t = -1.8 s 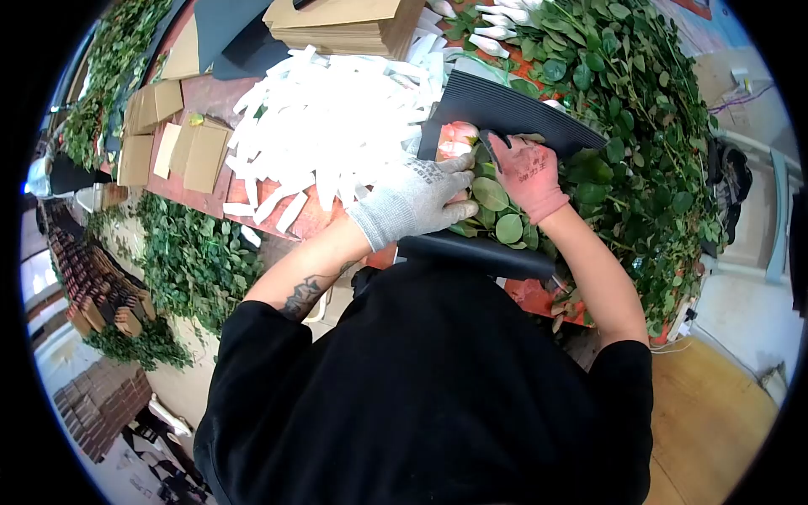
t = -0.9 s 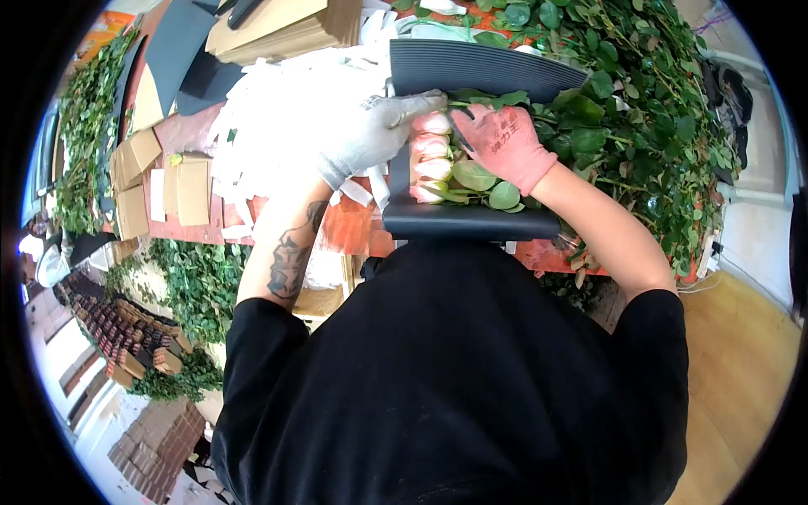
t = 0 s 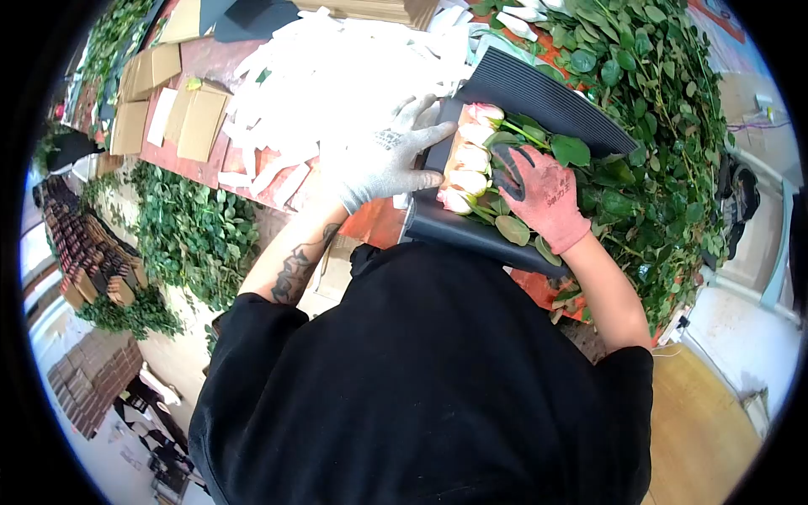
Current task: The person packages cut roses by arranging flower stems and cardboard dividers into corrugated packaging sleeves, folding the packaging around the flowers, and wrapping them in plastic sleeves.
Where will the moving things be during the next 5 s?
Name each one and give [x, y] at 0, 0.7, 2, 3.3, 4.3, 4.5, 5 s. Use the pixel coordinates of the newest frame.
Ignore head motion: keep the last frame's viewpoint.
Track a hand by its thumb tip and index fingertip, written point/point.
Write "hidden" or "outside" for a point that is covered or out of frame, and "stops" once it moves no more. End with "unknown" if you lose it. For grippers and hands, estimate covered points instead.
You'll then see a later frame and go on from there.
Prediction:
black corrugated wrapping sheet: [505, 164] [505, 164] [505, 164] [497, 197] [512, 180] [506, 178] [504, 169]
bunch of bare pink roses: [508, 167] [508, 170] [522, 176] [527, 194] hidden hidden hidden
left hand: [438, 179]/[450, 121] [438, 174]/[456, 117] [449, 152]/[482, 163] [401, 239]/[398, 238] [448, 145]/[432, 82] [477, 140]/[453, 126] [467, 112]/[445, 113]
right hand: [502, 190]/[504, 152] [503, 185]/[503, 149] [500, 205]/[507, 174] [513, 317]/[511, 279] [575, 177]/[589, 153] [557, 160]/[566, 138] [487, 204]/[497, 155]

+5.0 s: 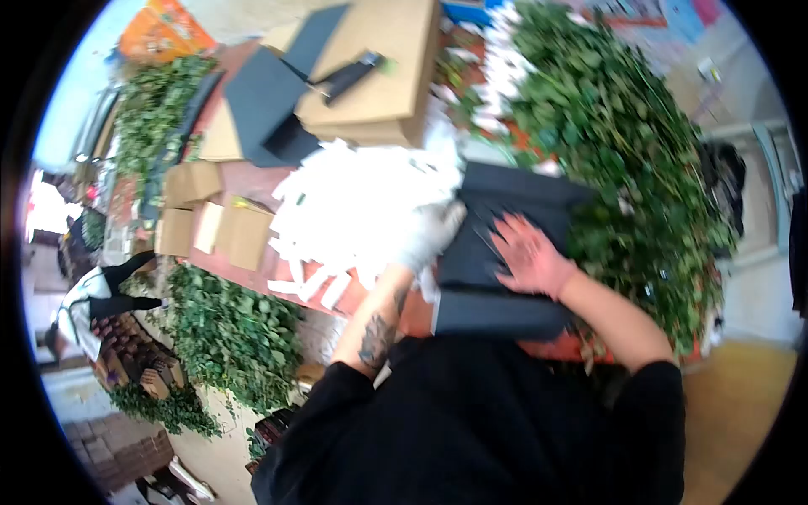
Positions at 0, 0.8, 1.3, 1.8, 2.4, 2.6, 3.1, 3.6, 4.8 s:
black corrugated wrapping sheet: [505, 246] [507, 249] [505, 248] [506, 248] [506, 248] [509, 248] [495, 249] [503, 251] [523, 237]
black stapler: [347, 78] [377, 94] [364, 87] [414, 170] [422, 167] [398, 151] [380, 74] stops
brown cardboard divider: [245, 237] [245, 237] [245, 237] [245, 237] [245, 237] [245, 237] [245, 237] [247, 236] [491, 242]
left hand: [463, 208]/[448, 213] [357, 88]/[398, 76] [333, 85]/[340, 54] [415, 180]/[396, 140] [429, 165]/[417, 136] [394, 147]/[386, 107] [306, 105]/[305, 86] [245, 258]/[228, 250] [455, 299]/[475, 260]
right hand: [495, 276]/[494, 236] [493, 273]/[492, 233] [488, 277]/[490, 232] [489, 272]/[488, 226] [487, 271]/[488, 226] [489, 274]/[489, 227] [494, 269]/[485, 224] [501, 265]/[494, 221] [512, 231]/[517, 238]

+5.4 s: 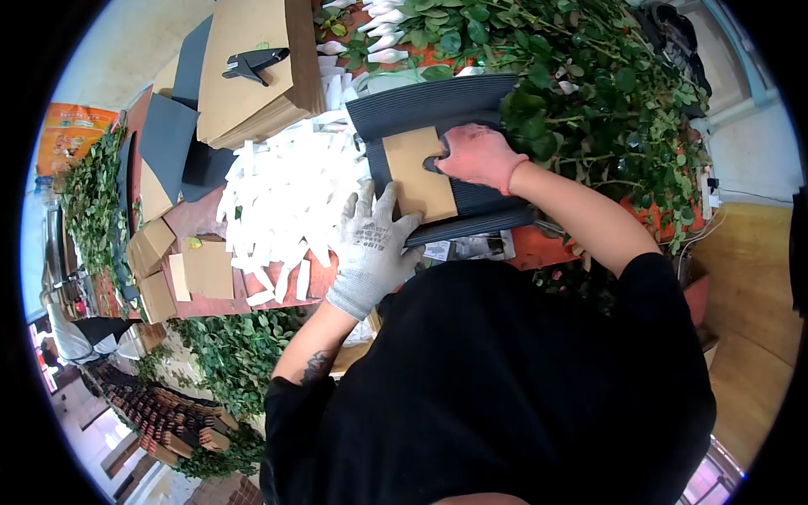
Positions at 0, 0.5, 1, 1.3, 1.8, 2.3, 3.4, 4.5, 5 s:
bunch of net-capped roses: hidden [446, 2] [449, 1] outside outside outside outside hidden [484, 45]
left hand: [413, 256]/[412, 208] [428, 238]/[427, 203] [420, 237]/[428, 194] [422, 239]/[425, 197] [440, 166]/[435, 105] outside [505, 4]/[501, 1] [427, 59]/[430, 41] outside
right hand: [438, 162]/[453, 151] outside outside outside outside outside outside unknown

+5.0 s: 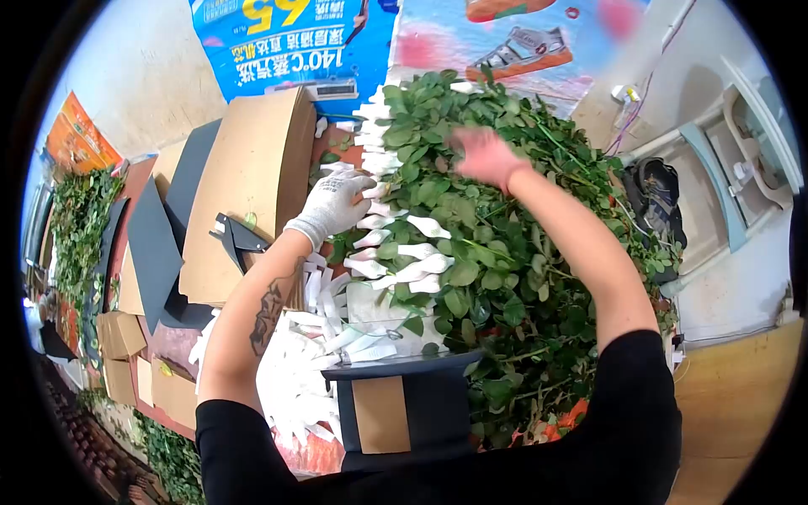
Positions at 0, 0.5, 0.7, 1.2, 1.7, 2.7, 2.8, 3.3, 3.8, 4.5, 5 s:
bunch of net-capped roses: [442, 126] [428, 117] [468, 71] [659, 104] hidden [420, 440] [421, 436] [408, 439] stops
left hand: [368, 203]/[371, 186] [361, 217]/[366, 207] [376, 199]/[382, 180] [592, 167]/[559, 108] [356, 486]/[369, 461] [363, 444]/[363, 424] [362, 440]/[361, 420] [363, 439]/[364, 424] [365, 433]/[368, 416] [367, 425]/[360, 417] [370, 439]/[372, 423]
right hand: [454, 169]/[452, 137] [444, 128]/[443, 115] [485, 94]/[490, 71] [646, 125]/[656, 110] unknown

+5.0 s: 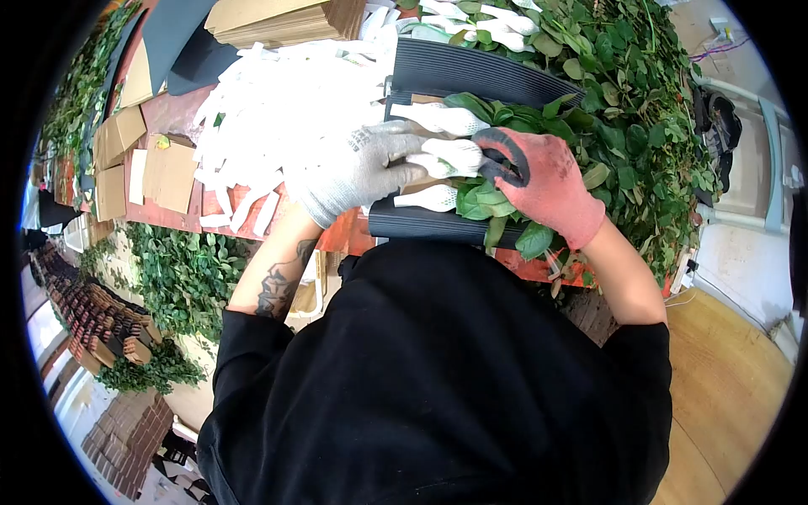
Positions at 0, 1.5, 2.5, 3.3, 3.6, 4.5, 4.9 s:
bunch of net-capped roses: [499, 158] [492, 157] [483, 156] [493, 151] [493, 154] stops
left hand: [423, 172]/[433, 148] [401, 197]/[397, 184] [401, 174]/[391, 172] [401, 186]/[396, 169] [426, 243]/[435, 215] [309, 147]/[310, 139] [429, 184]/[441, 166]
right hand: [490, 174]/[480, 142] [465, 207]/[465, 185] [459, 208]/[453, 180] [457, 209]/[449, 187] [463, 198]/[457, 169] [475, 183]/[459, 157] [471, 191]/[457, 168]

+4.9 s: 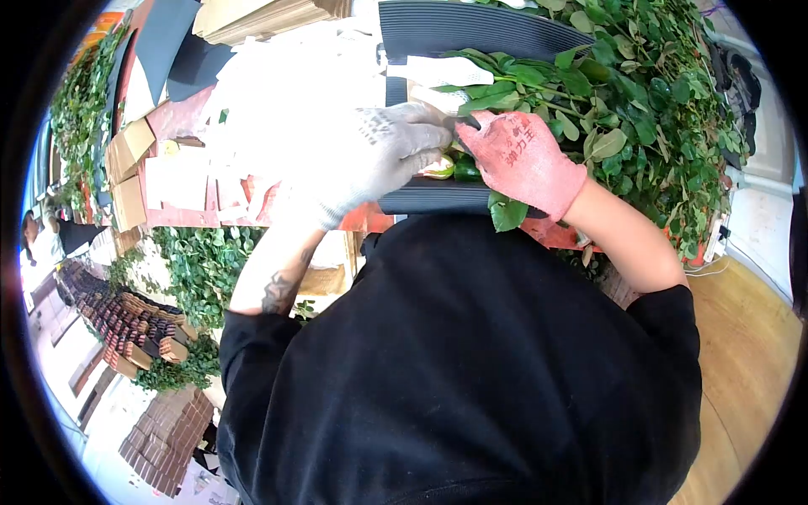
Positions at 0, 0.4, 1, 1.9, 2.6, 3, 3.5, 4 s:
left hand: [435, 149]/[445, 129] [434, 150]/[444, 130] [443, 172]/[457, 136] [402, 181]/[413, 140] [435, 184]/[437, 166] [411, 120]/[413, 104] [295, 117]/[305, 91] [436, 165]/[434, 122]
right hand: [484, 154]/[467, 131] [472, 174]/[474, 149] [469, 170]/[470, 146] [475, 174]/[468, 152] [471, 130]/[450, 91] [480, 129]/[461, 106] [486, 132]/[462, 111] [466, 110]/[459, 75]

